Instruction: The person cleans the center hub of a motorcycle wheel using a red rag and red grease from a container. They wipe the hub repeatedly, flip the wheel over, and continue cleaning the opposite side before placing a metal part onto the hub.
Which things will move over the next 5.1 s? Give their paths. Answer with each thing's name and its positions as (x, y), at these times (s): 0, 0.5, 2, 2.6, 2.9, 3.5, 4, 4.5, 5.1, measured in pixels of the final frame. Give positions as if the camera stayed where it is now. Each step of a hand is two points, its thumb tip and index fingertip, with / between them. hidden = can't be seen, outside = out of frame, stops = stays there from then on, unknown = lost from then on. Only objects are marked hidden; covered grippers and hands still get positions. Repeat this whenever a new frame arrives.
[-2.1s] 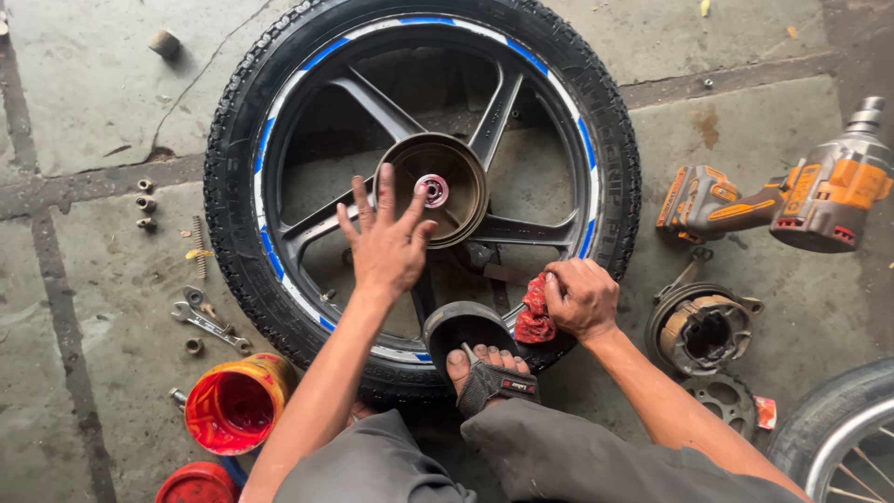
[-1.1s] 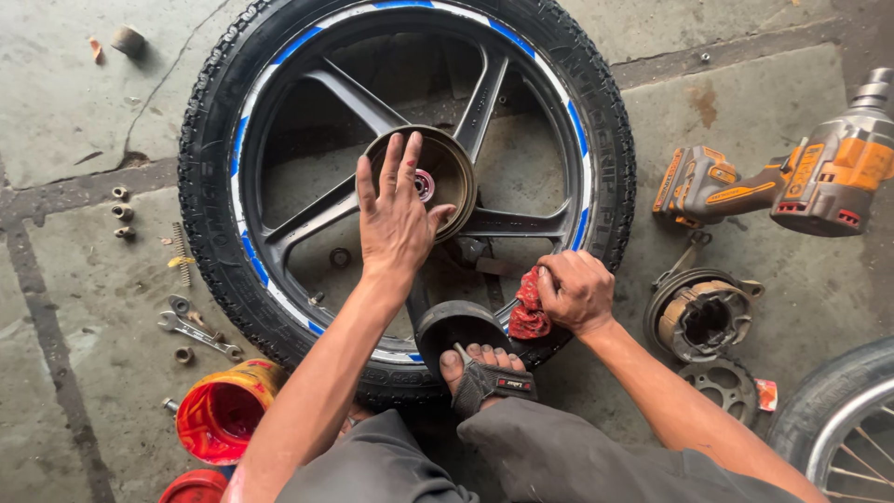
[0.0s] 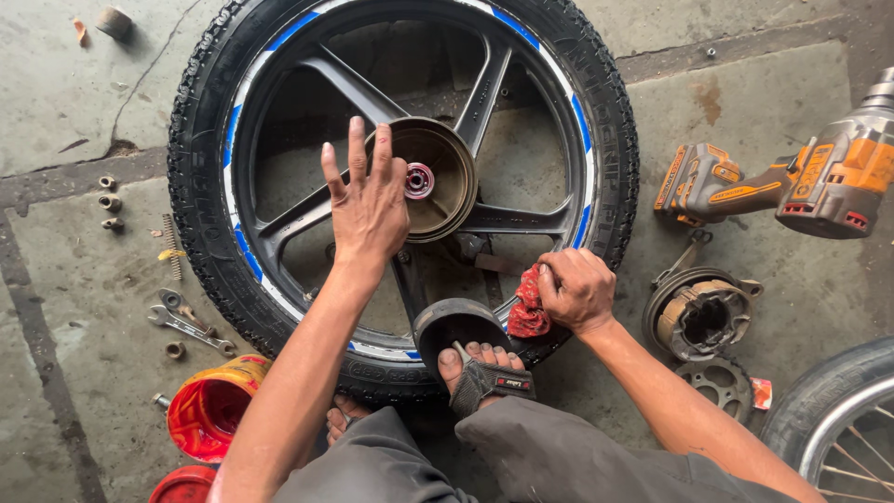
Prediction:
red rag: (528, 306) (528, 307) (527, 304) (529, 304) (528, 304) (529, 302) (474, 281) (447, 283) (402, 251)
left hand: (391, 180)/(392, 170) (422, 210)/(403, 169) (410, 213)/(394, 178) (433, 215)/(430, 179) (418, 198)/(413, 155) (428, 220)/(410, 175) (442, 249)/(512, 234) (433, 233)/(455, 262) (344, 249)/(353, 248)
right hand: (545, 267)/(543, 262) (544, 267)/(543, 262) (544, 265)/(543, 262) (545, 266)/(543, 263) (545, 265)/(544, 262) (545, 261)/(546, 259) (451, 257)/(453, 255) (452, 250)/(419, 245) (464, 220)/(441, 200)

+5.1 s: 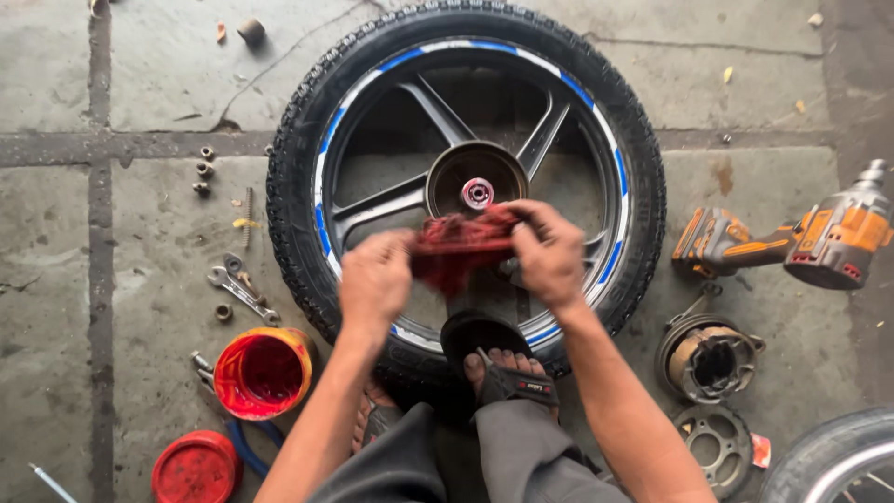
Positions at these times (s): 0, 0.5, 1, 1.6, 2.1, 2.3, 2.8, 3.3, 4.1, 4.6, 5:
red rag: (461, 246) (442, 222) (480, 271) (495, 251) (521, 265) (572, 249) (500, 266) (503, 262) (771, 248) (581, 225) (534, 244)
small black seal ring: (389, 247) (389, 247) (389, 247) (390, 251) (390, 254) (390, 255) (468, 233) (476, 231) (470, 226) (507, 250) (525, 234)
left hand: (411, 236)/(415, 240) (416, 214)/(441, 199) (499, 247)/(506, 249) (428, 231)/(423, 224) (382, 251)/(381, 238) (397, 257)/(383, 251) (464, 231)/(471, 244) (466, 224)/(487, 238) (469, 234)/(477, 230) (505, 248)/(528, 226) (514, 247)/(501, 243)
right hand: (521, 226)/(504, 207) (524, 247)/(488, 218) (487, 187)/(476, 208) (507, 236)/(493, 220) (544, 220)/(519, 244) (654, 212)/(598, 206) (504, 283)/(497, 255) (517, 249)/(500, 239) outside/(863, 200) (613, 215)/(565, 200) (545, 223)/(509, 216)

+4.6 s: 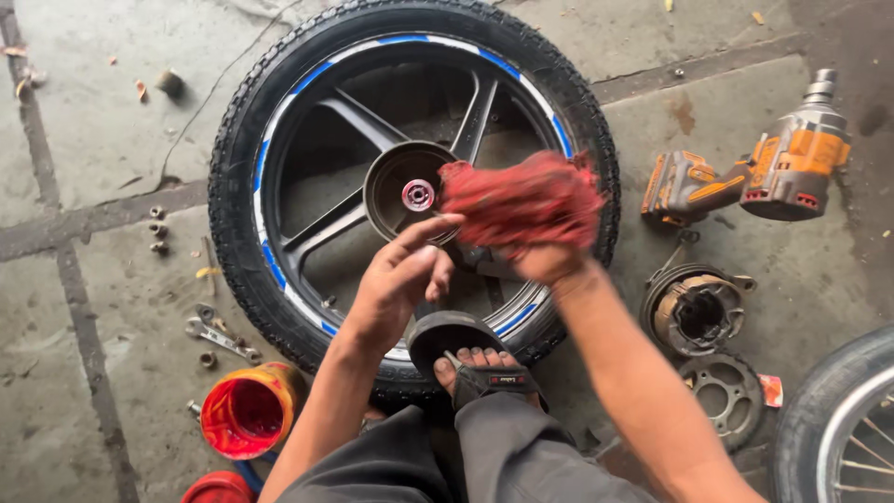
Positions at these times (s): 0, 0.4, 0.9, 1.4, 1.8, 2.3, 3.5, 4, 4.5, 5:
red rag: (524, 204) (477, 235) (458, 245) (452, 236) (471, 246) (445, 245) (412, 241) (424, 258) stops
small black seal ring: (439, 253) (457, 231) (457, 239) hidden hidden hidden hidden (396, 262) (392, 243) (411, 257)
left hand: (431, 253)/(457, 223) (445, 248)/(437, 245) (333, 223)/(359, 220) (454, 266)/(452, 222) (453, 260)/(449, 236) (406, 251)/(415, 246) (407, 248)/(420, 245) (411, 266)/(414, 262) (382, 251)/(378, 244) (411, 258)/(413, 248)
right hand: (553, 188)/(504, 182) (483, 212)/(446, 213) (504, 226)/(459, 220) (457, 253)/(439, 237) (452, 254)/(451, 245) (485, 208)/(474, 223) (419, 265)/(409, 251) (430, 261)/(433, 244) (435, 276)/(433, 273) (433, 256)/(438, 248)

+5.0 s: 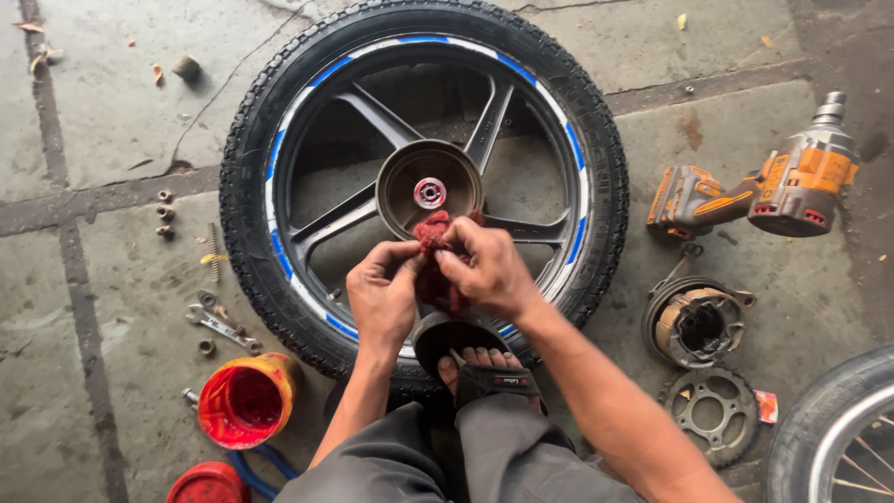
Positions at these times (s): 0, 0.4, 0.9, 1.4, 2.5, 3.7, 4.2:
red rag: (439, 258) (456, 265) (456, 255) (439, 264) (495, 286) (487, 286) (481, 240)
small black seal ring: (422, 253) (448, 261) (449, 275) (431, 252) (426, 193) stops
left hand: (420, 255)/(423, 245) (446, 262)/(444, 255) (455, 275)/(455, 270) (421, 259)/(418, 249) (426, 195)/(418, 198) (425, 184)/(426, 188) (455, 236)/(493, 224)
right hand: (444, 253)/(449, 246) (464, 241)/(464, 243) (462, 233)/(458, 234) (452, 260)/(442, 252) (517, 304)/(523, 298) (508, 305)/(512, 297) (491, 225)/(483, 202)

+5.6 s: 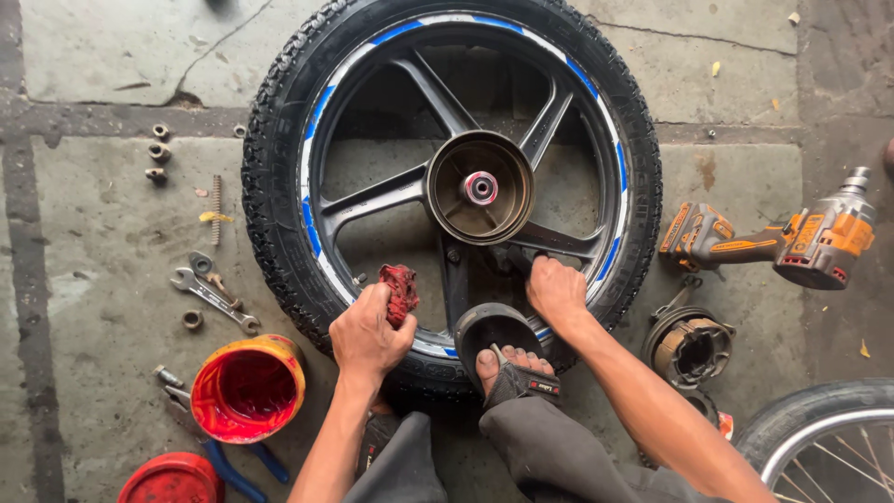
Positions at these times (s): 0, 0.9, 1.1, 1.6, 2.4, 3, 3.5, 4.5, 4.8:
red rag: (398, 293) (420, 274) (464, 271) (412, 278) (412, 278) (414, 277) (432, 268) (469, 161) (491, 166)
flat metal bar: (520, 260) (507, 255) (504, 238) (497, 192) (489, 192) (486, 186) (514, 258) hidden hidden
left hand: (409, 313)/(389, 302) (409, 303)/(418, 264) (440, 293)/(464, 257) (404, 309)/(416, 283) (403, 306)/(415, 281) (405, 307)/(416, 283) (432, 285)/(431, 270) (454, 304)/(430, 256) (452, 305)/(438, 273)
right hand: (530, 275)/(542, 270) (520, 272)/(526, 263) (491, 289)/(481, 270) (512, 198)/(518, 186) (504, 196)/(509, 194) (486, 197)/(494, 190) (530, 271)/(527, 248) (459, 177)/(467, 163) (478, 178)/(498, 186)

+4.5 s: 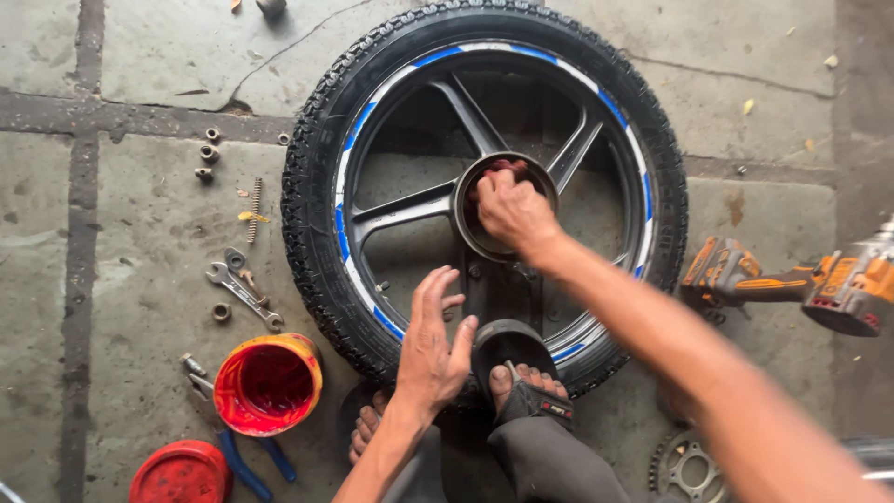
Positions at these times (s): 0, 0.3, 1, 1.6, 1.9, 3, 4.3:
red rag: (496, 182) (517, 188) (506, 208) (494, 238) (503, 198) (449, 318) (324, 492)
left hand: (472, 321)/(452, 271) (470, 321)/(458, 289) (467, 316)/(464, 294) (467, 317)/(457, 291) (469, 317)/(458, 289) (455, 339)/(450, 293) (227, 436)/(114, 443)
right hand: (485, 197)/(494, 184) (504, 199)/(522, 208) (507, 245)/(492, 234) (508, 228)/(514, 224) (498, 219)/(488, 209) (475, 320)/(461, 285) (520, 312)/(507, 281)

